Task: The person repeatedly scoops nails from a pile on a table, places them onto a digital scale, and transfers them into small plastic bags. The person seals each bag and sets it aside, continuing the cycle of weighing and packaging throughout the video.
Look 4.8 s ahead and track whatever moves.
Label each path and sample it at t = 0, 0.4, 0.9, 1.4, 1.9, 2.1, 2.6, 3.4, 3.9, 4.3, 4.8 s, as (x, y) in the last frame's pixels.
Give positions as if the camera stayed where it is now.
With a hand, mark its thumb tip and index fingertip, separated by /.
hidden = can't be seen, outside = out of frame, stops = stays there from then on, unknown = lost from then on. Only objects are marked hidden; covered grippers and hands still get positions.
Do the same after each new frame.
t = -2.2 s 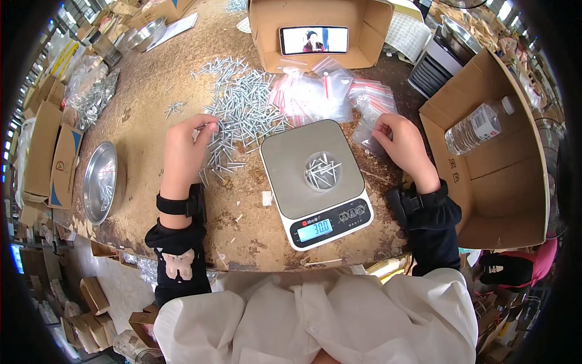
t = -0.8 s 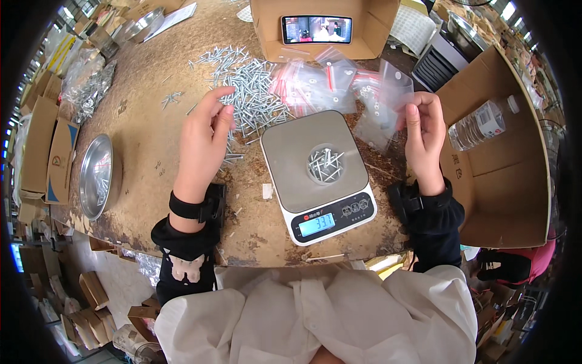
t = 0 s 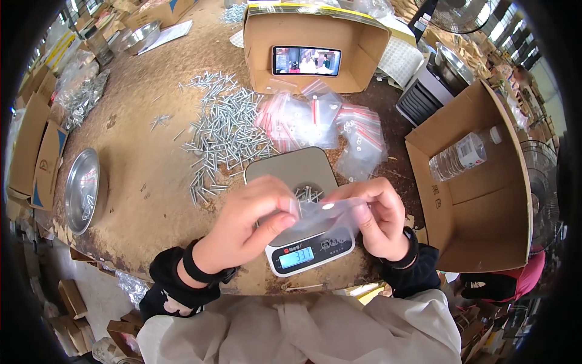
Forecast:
small clear plastic cup: (308, 194) (308, 194) (308, 194) (308, 194) (299, 211) (327, 222) (333, 235) (323, 209) (317, 195) stops
small clear zip bag: (323, 221) (314, 255) (301, 254) (266, 222) (272, 209) (300, 218) hidden hidden (300, 283) (260, 309) (260, 306)
bunch of silver nails: (308, 195) (308, 195) (308, 195) (308, 195) (297, 211) (326, 215) hidden hidden (299, 289) (264, 287) (226, 281)
left hand: (300, 224)/(289, 218) (320, 259)/(303, 249) (308, 239)/(299, 244) (292, 249)/(284, 219) (267, 208)/(279, 192) (309, 233)/(310, 206) (336, 257)/(345, 216) (320, 279)/(363, 226) (281, 285)/(273, 281) (245, 301)/(242, 299) (246, 301)/(241, 300)
right hand: (357, 208)/(352, 202) (318, 254)/(316, 243) (317, 262)/(312, 258) (318, 253)/(308, 244) (304, 230)/(300, 163) (316, 236)/(328, 160) (324, 251)/(320, 180) (316, 248)/(317, 218) (323, 293)/(329, 289) (254, 311)/(261, 308) (250, 308)/(257, 307)

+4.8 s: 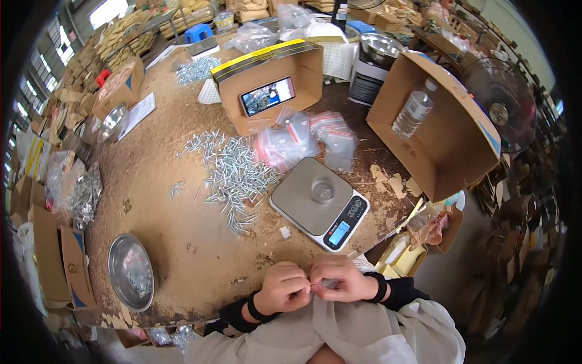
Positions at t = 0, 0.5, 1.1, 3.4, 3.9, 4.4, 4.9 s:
small clear zip bag: (320, 284) (261, 282) hidden hidden hidden hidden hidden
bunch of silver nails: (289, 274) (265, 283) hidden hidden hidden hidden hidden
left hand: (309, 285)/(305, 286) (232, 283)/(244, 284) (154, 248)/(138, 237) unknown
right hand: (315, 288)/(319, 284) (321, 275)/(330, 266) (356, 163)/(354, 155) (351, 132)/(346, 122) (351, 132)/(347, 129) (351, 134)/(348, 132) (331, 164)/(326, 153)

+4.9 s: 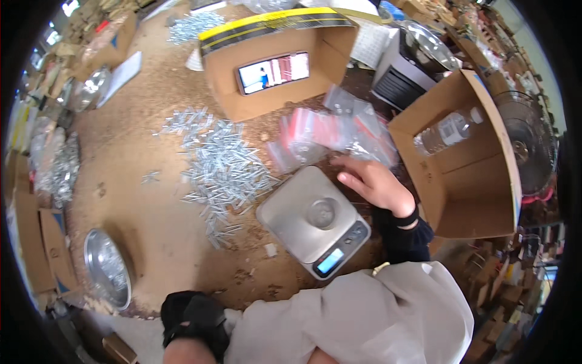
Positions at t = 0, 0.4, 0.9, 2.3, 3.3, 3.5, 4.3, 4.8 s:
small clear plastic cup: (322, 213) (322, 213) (322, 213) (257, 179) (289, 238) stops
digital scale: (314, 221) (310, 231) (295, 246) stops
small clear zip bag: hidden hidden hidden hidden hidden hidden (366, 155) (332, 287)
bunch of silver nails: hidden hidden hidden (246, 187) (285, 239) stops
right hand: (342, 178)/(337, 160) (343, 199)/(343, 160) (339, 235)/(345, 190) (269, 192)/(246, 162) (300, 250)/(275, 223) (325, 207)/(313, 172) (365, 138)/(367, 136) (341, 276)/(336, 268)

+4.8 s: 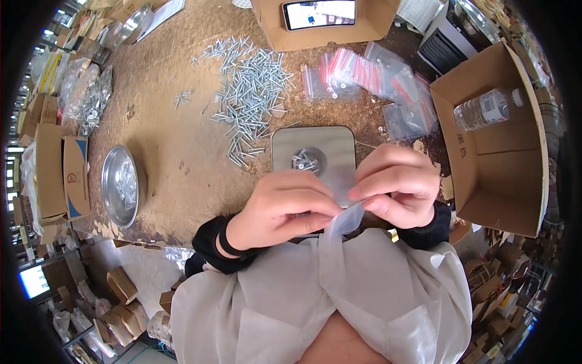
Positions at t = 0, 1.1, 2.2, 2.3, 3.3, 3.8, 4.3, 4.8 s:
small clear zip bag: (345, 221) (333, 204) (313, 212) (313, 211) (266, 175) (259, 173) (255, 172) (266, 172)
left hand: (328, 223)/(338, 206) (321, 216)/(321, 207) (306, 209)/(292, 215) (304, 206)/(290, 213) (283, 176)/(276, 152) (277, 172)/(270, 150) (272, 167)/(265, 146) (280, 174)/(276, 150)
right hand: (357, 206)/(353, 193) (338, 196)/(355, 196) (329, 237)/(306, 228) (331, 238)/(308, 227) (311, 188)/(292, 130) (337, 195)/(335, 129) (339, 190)/(333, 132) (316, 188)/(297, 140)

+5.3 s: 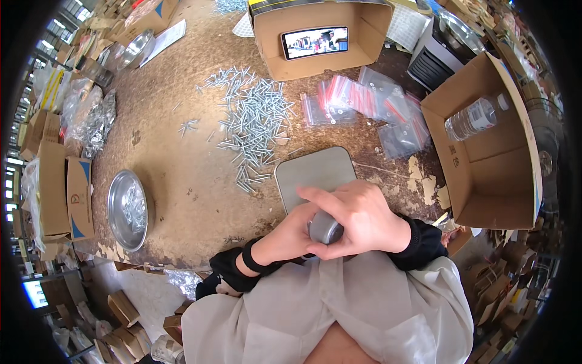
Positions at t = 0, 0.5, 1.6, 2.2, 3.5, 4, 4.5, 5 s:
small clear plastic cup: (326, 227) (338, 187) hidden (333, 191) stops
small clear zip bag: (292, 206) (310, 217) (312, 229) (333, 226) (320, 249) (325, 230) (303, 228) (309, 236)
bunch of silver nails: (312, 205) (308, 219) (311, 232) (331, 229) (320, 248) (323, 236) (301, 234) (309, 238)
left hand: (333, 246)/(342, 206) (329, 231)/(326, 219) (332, 244)/(313, 167) (320, 229)/(316, 226) (302, 252)/(302, 248) (321, 253)/(333, 225) (315, 244)/(308, 236) (307, 244)/(299, 236)
right hand: (317, 242)/(303, 188) (338, 204)/(336, 162) (333, 230)/(330, 223) (333, 228)/(342, 222) (338, 253)/(353, 253) (325, 252)/(336, 247) (319, 244)/(329, 238) (323, 249)/(330, 247)

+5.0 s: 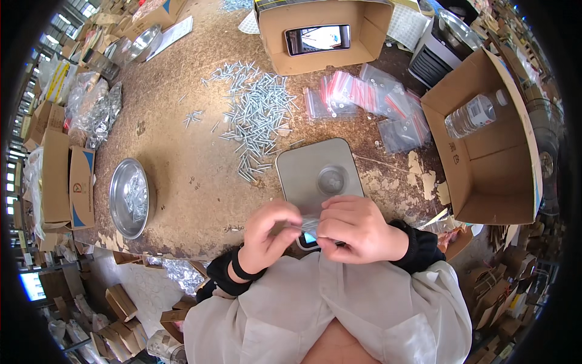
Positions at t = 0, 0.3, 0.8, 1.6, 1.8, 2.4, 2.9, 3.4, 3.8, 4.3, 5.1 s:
small clear plastic cup: (332, 179) (332, 179) (332, 179) (332, 179) (332, 179) (313, 134) (275, 134) (277, 121) (299, 150) (322, 179) (322, 178)
small clear zip bag: (308, 225) (316, 234) (320, 233) (231, 224) (136, 198) hidden hidden hidden hidden hidden hidden
bunch of silver nails: (308, 227) hidden hidden (241, 224) (136, 200) hidden hidden hidden hidden hidden hidden
bunch of silver nails: hidden hidden hidden hidden hidden hidden (267, 138) (265, 121) (294, 149) (321, 176) (321, 180)
left hand: (306, 231)/(298, 222) (310, 238)/(304, 229) (320, 241)/(317, 235) (181, 222)/(191, 223) (119, 214)/(115, 207) (264, 159)/(246, 134) (266, 149)/(255, 136) (239, 118)/(233, 109) (294, 134)/(291, 131) (325, 162)/(318, 158) (325, 166)/(320, 164)
right hand: (321, 237)/(329, 234) (327, 236)/(333, 233) (323, 239)/(329, 236) (348, 227)/(358, 220) (344, 204)/(334, 161) (316, 150)/(304, 105) (282, 152)/(267, 123) (280, 144)/(263, 104) (297, 175)/(283, 122) (321, 197)/(307, 149) (392, 148)/(395, 133)

